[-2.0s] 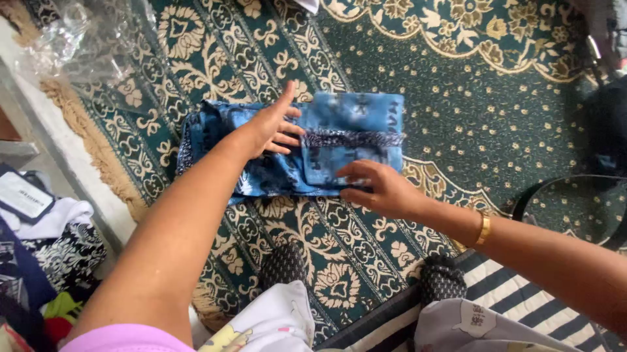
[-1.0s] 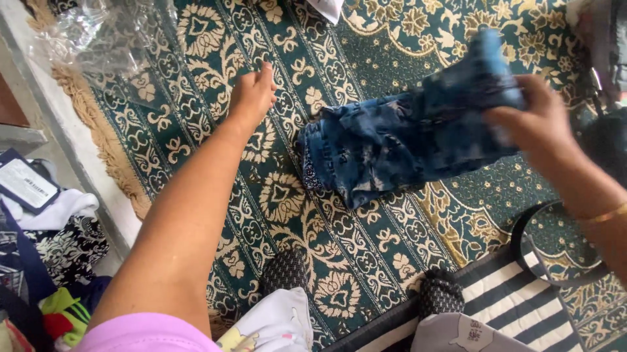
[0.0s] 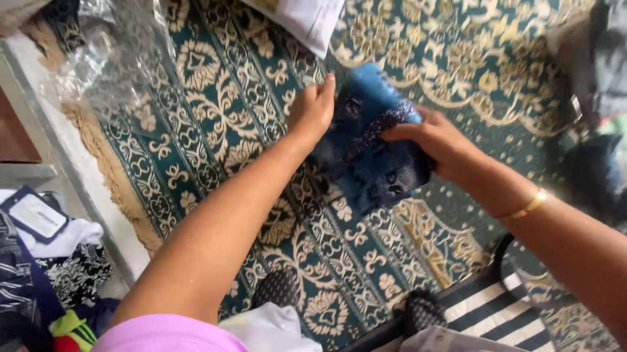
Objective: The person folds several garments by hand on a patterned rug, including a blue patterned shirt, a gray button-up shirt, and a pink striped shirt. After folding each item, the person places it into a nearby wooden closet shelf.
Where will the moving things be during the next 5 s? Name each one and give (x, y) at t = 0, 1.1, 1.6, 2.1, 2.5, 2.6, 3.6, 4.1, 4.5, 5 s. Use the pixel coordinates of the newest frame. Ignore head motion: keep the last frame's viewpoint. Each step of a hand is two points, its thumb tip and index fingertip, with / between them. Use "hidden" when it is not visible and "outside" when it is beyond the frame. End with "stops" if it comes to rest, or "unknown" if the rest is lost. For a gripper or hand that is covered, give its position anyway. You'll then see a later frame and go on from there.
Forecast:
gray button-up shirt: (609, 59) (609, 59) (609, 59) (609, 59) (609, 59) (609, 59) (609, 59) outside outside (457, 25)

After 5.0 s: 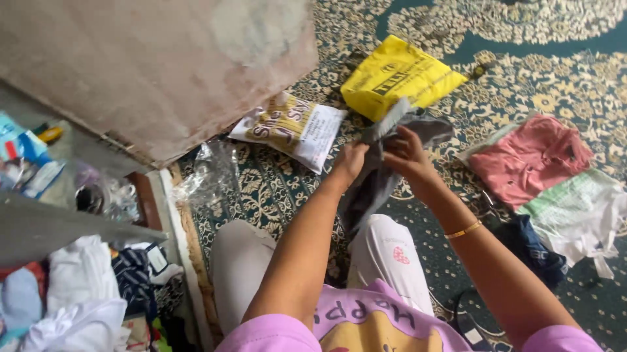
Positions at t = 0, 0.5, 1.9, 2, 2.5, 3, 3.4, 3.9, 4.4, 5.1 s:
gray button-up shirt: (380, 164) (344, 150) (348, 191) (347, 193) (351, 198) (362, 235) (361, 253) (370, 253) (368, 234) (362, 233)
left hand: (366, 146)/(371, 144) (274, 134)/(283, 135) (312, 211)/(307, 197) (311, 209)/(304, 191) (302, 227)/(305, 223) (308, 283)/(307, 282) (309, 202)/(308, 201) (308, 193)/(296, 185) (304, 177)/(293, 171) (283, 280)/(286, 265)
right hand: (388, 151)/(396, 130) (433, 157)/(432, 159) unknown

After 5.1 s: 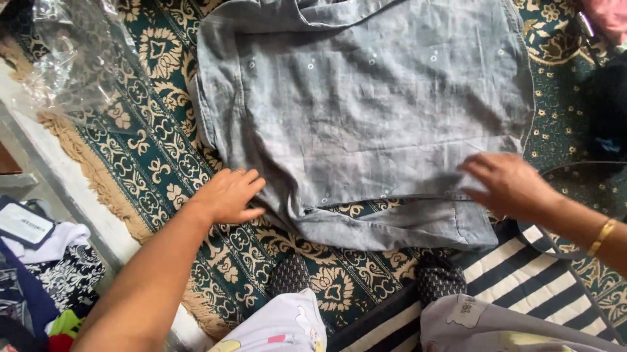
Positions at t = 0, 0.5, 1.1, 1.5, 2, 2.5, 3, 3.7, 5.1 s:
gray button-up shirt: (367, 117) (366, 116) (362, 94) (363, 86) (359, 85) (357, 81) (355, 83) (350, 79) (349, 86)
left hand: (260, 207)/(259, 185) (240, 212)/(245, 201) (278, 118)/(283, 120) (263, 128)/(240, 100) (226, 148)/(227, 132) (232, 151)/(234, 144) (227, 154)/(227, 146) (222, 147)/(223, 143) (329, 123)/(332, 114)
right hand: (461, 188)/(456, 161) (477, 188)/(461, 177) (481, 143)/(477, 140) (444, 154)/(446, 139) (429, 159)/(420, 152) (492, 93)/(472, 115) (492, 99)/(493, 93) (478, 117)/(475, 90) (479, 116)/(485, 102)

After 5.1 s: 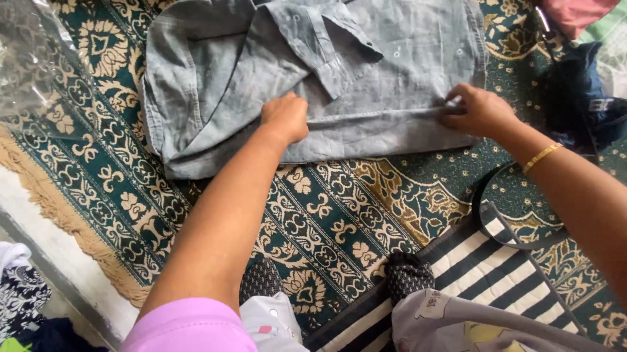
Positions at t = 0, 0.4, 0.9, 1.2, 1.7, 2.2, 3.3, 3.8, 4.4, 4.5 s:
gray button-up shirt: (318, 83) (322, 83) (322, 83) (323, 82) (325, 86) (330, 104) (322, 122) (325, 116) stops
left hand: (298, 123)/(301, 113) (313, 109)/(306, 87) (304, 142)/(293, 118) (248, 183)/(252, 157) (224, 195)/(230, 182) (208, 204)/(216, 196) (228, 184)/(231, 180) (288, 193)/(281, 172) (281, 65)/(289, 50) (277, 62)/(283, 46)
right hand: (447, 113)/(452, 98) (468, 106)/(456, 82) (418, 106)/(428, 98) (437, 153)/(431, 133) (470, 145)/(463, 133) (469, 160)/(446, 157) (486, 113)/(469, 112) (422, 184)/(411, 172) (418, 59)/(416, 46) (422, 54)/(421, 41)

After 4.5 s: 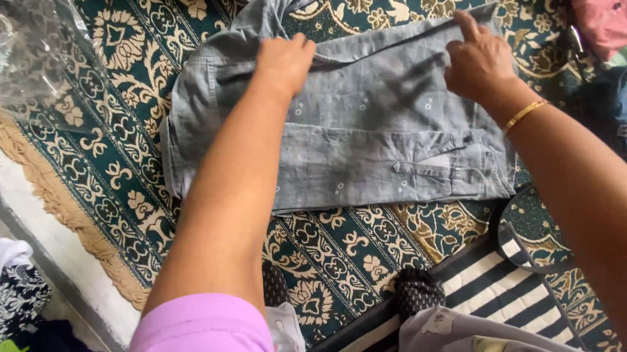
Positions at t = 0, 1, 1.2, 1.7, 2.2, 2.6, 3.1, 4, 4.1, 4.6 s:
gray button-up shirt: (343, 119) (343, 148) (341, 145) (336, 142) (342, 142) (347, 144) (341, 143) (341, 143) (340, 141) (344, 149)
left hand: (297, 64)/(305, 48) (288, 150)/(284, 141) (309, 125)/(293, 114) (303, 165)/(312, 160) (240, 102)/(236, 79) (222, 104)/(222, 106) (203, 98)/(208, 96) (291, 186)/(299, 175) (290, 185)/(298, 176) (297, 201)/(293, 188)
right hand: (449, 66)/(449, 52) (458, 147)/(462, 138) (389, 123)/(371, 100) (451, 61)/(458, 60) (474, 159)/(478, 143) (337, 200)/(326, 178) (281, 176)/(283, 147) (467, 118)/(468, 118) (462, 113)/(461, 115) (482, 157)/(490, 155)

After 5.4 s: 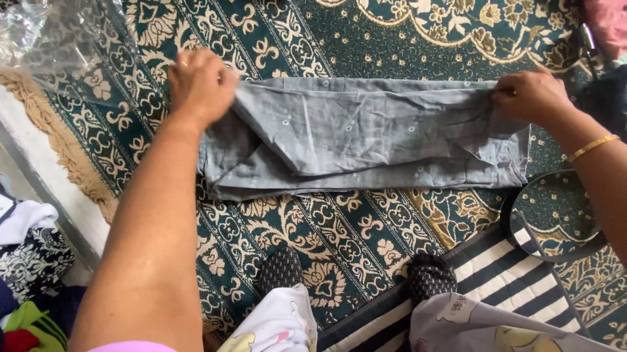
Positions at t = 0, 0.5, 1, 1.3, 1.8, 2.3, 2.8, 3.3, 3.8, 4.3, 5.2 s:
gray button-up shirt: (361, 135) (361, 135) (360, 137) (360, 137) (357, 134) (313, 141) (318, 143) (246, 137) (253, 140) outside hidden
left hand: (232, 80)/(224, 78) (238, 82)/(240, 63) (349, 174)/(351, 116) (347, 176)/(346, 109) (331, 157)/(336, 103) (314, 73)/(304, 81) (258, 66)/(254, 79) (125, 22)/(164, 48) (191, 37)/(202, 61) outside unknown
right hand: (491, 98)/(495, 92) (488, 90)/(497, 71) (382, 135)/(389, 97) (468, 120)/(490, 82) (498, 137)/(505, 144) (364, 173)/(364, 135) (427, 141)/(425, 131) (245, 136)/(256, 97) (279, 142)/(286, 140) outside unknown

